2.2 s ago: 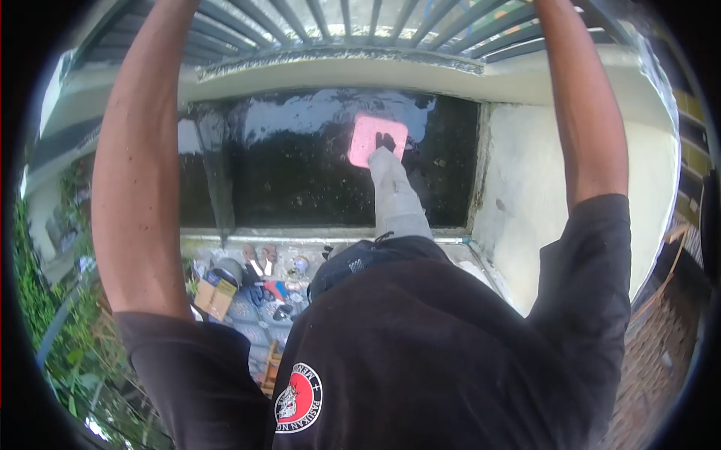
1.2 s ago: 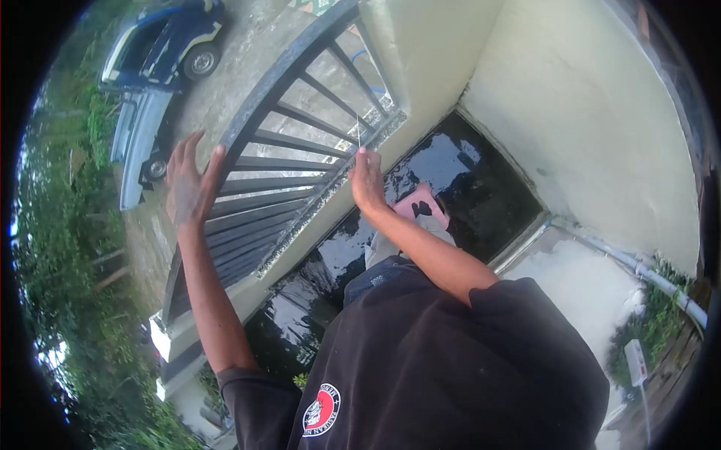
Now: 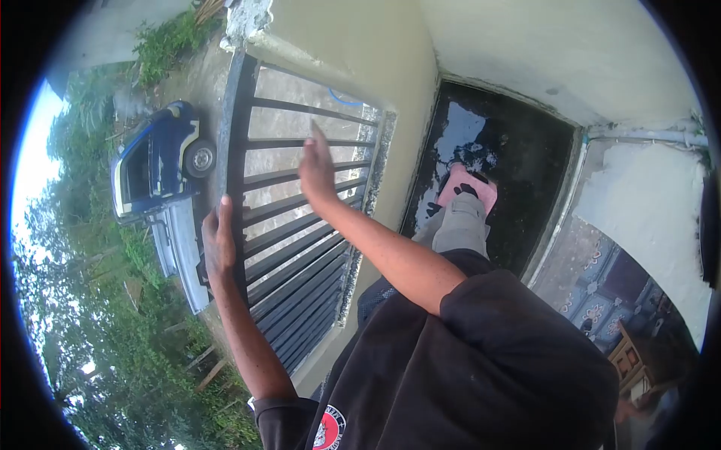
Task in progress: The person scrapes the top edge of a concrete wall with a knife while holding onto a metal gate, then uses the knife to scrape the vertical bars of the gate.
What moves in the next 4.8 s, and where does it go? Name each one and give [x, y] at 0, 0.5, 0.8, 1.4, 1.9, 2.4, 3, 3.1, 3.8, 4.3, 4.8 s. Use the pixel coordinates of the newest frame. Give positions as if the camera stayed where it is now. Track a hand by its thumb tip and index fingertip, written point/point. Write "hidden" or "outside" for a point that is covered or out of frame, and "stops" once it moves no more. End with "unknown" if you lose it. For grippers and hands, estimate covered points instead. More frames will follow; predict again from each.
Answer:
knife with white handle: [315, 137] [336, 146] [328, 144] [413, 133] [414, 145] [339, 110] [337, 84] [313, 80] [326, 156] [294, 161] [299, 158]
left hand: [222, 195]/[241, 207] [222, 197]/[237, 200] [223, 196]/[238, 200] [229, 196]/[226, 206] [240, 197]/[224, 210] [242, 200]/[225, 211] [234, 210]/[230, 225] [241, 204]/[231, 217] [237, 200]/[230, 221] [240, 141]/[219, 133] [260, 92]/[241, 103]
right hand: [309, 140]/[313, 123] [328, 142]/[332, 132] [330, 142]/[333, 130] [409, 129]/[406, 129] [413, 145]/[412, 147] [349, 108]/[340, 104] [333, 95]/[331, 93] [307, 95]/[305, 91] [314, 137]/[313, 126] [285, 141]/[294, 123] [298, 135]/[305, 124]

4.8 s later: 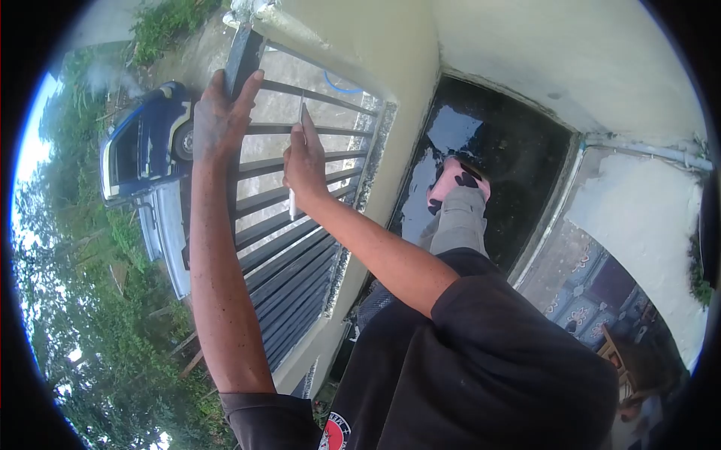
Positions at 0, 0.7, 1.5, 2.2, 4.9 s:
left hand: [264, 73]/[240, 84] [263, 73]/[238, 86] [241, 58]/[242, 85] [240, 58]/[243, 85] [267, 68]/[226, 73]
right hand: [300, 122]/[306, 110] [297, 125]/[305, 108] [285, 127]/[294, 106] [286, 124]/[295, 106] [373, 155]/[370, 148]

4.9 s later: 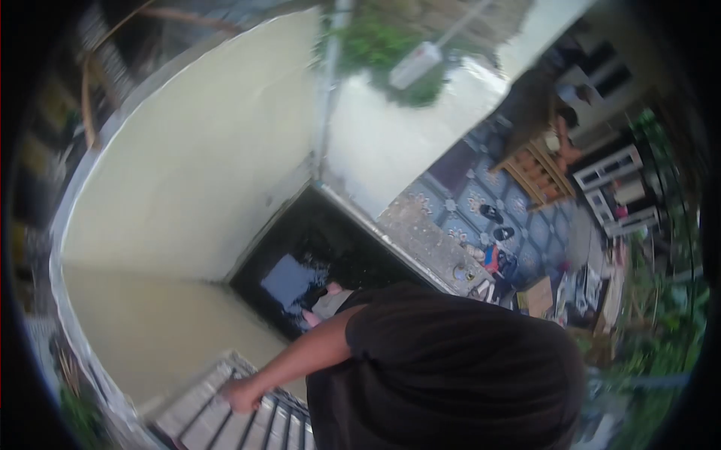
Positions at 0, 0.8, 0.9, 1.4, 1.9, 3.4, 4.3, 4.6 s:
knife with white handle: hidden [244, 436] [232, 440] stops
left hand: [169, 429]/[162, 446] [166, 433]/[180, 446] stops
right hand: [245, 404]/[241, 403] [223, 427]/[216, 418] [217, 433]/[207, 422] stops

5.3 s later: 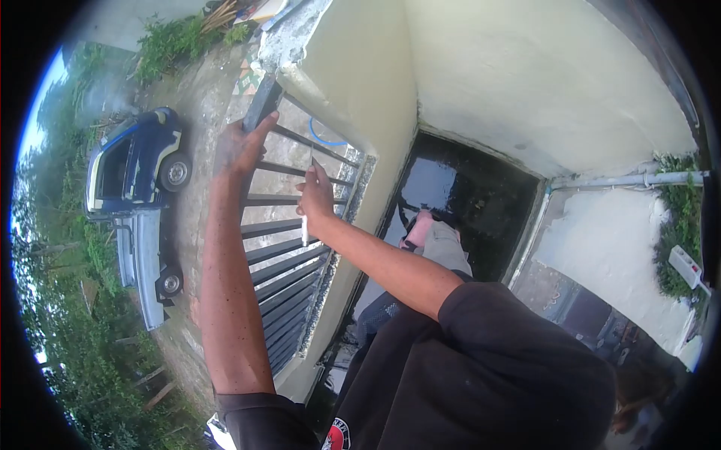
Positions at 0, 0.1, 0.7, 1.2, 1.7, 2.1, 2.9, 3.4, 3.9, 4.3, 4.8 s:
knife with white handle: [309, 191] [315, 189] [377, 198] [392, 212] [378, 220] [374, 217] [356, 220] [358, 221] [363, 193] [330, 138] [309, 121]
left hand: [278, 113]/[259, 139] [277, 113]/[259, 141] [269, 116]/[259, 126] [269, 128]/[250, 128] [271, 126]/[251, 129] [270, 126]/[251, 131] [272, 124]/[252, 131] [274, 119]/[250, 128] [259, 128]/[246, 134] [237, 210]/[219, 209] [238, 223]/[223, 230]
right hand: [310, 167]/[310, 161] [314, 168]/[312, 158] [381, 170]/[381, 156] [394, 185]/[393, 173] [379, 196]/[378, 184] [373, 194]/[372, 181] [353, 197]/[352, 186] [352, 198]/[352, 189] [344, 183]/[344, 162] [320, 146]/[311, 138] [305, 128]/[296, 126]

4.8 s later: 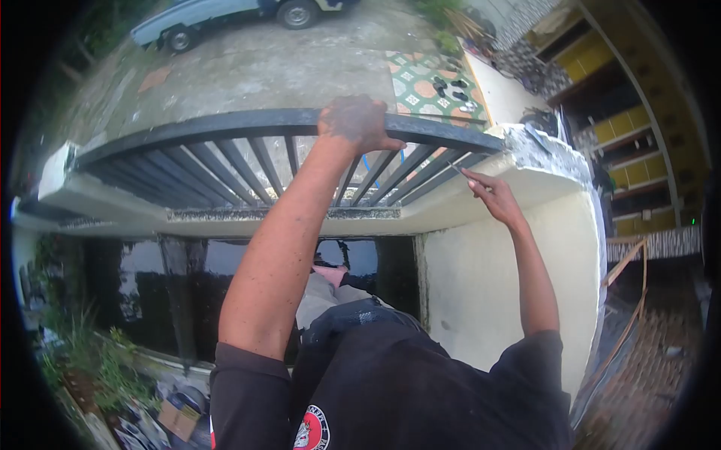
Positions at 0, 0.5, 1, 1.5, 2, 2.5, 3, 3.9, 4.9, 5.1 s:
knife with white handle: [473, 182] [472, 187] [471, 183] [471, 184] [475, 181] [477, 180] [474, 182] [475, 180] [458, 188] [461, 183]

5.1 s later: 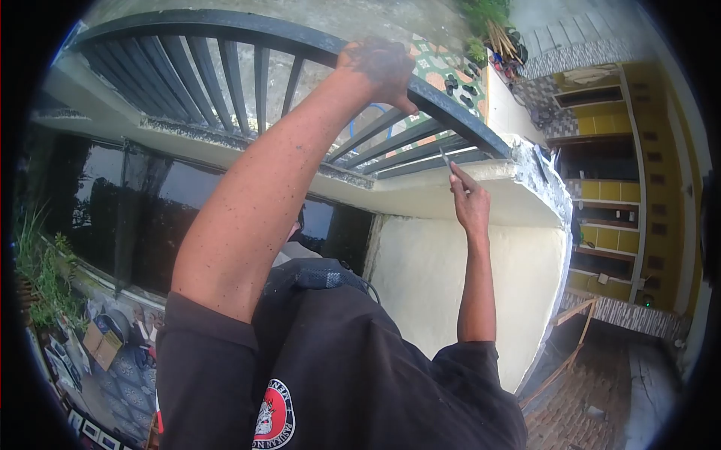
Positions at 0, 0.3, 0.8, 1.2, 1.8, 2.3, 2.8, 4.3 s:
knife with white handle: [454, 173] [440, 182] [433, 199] [434, 199] [460, 179] stops
right hand: [449, 177]/[451, 165] [439, 183]/[440, 173] [432, 184]/[437, 168] [430, 189]/[433, 174] [461, 182]/[461, 169] stops

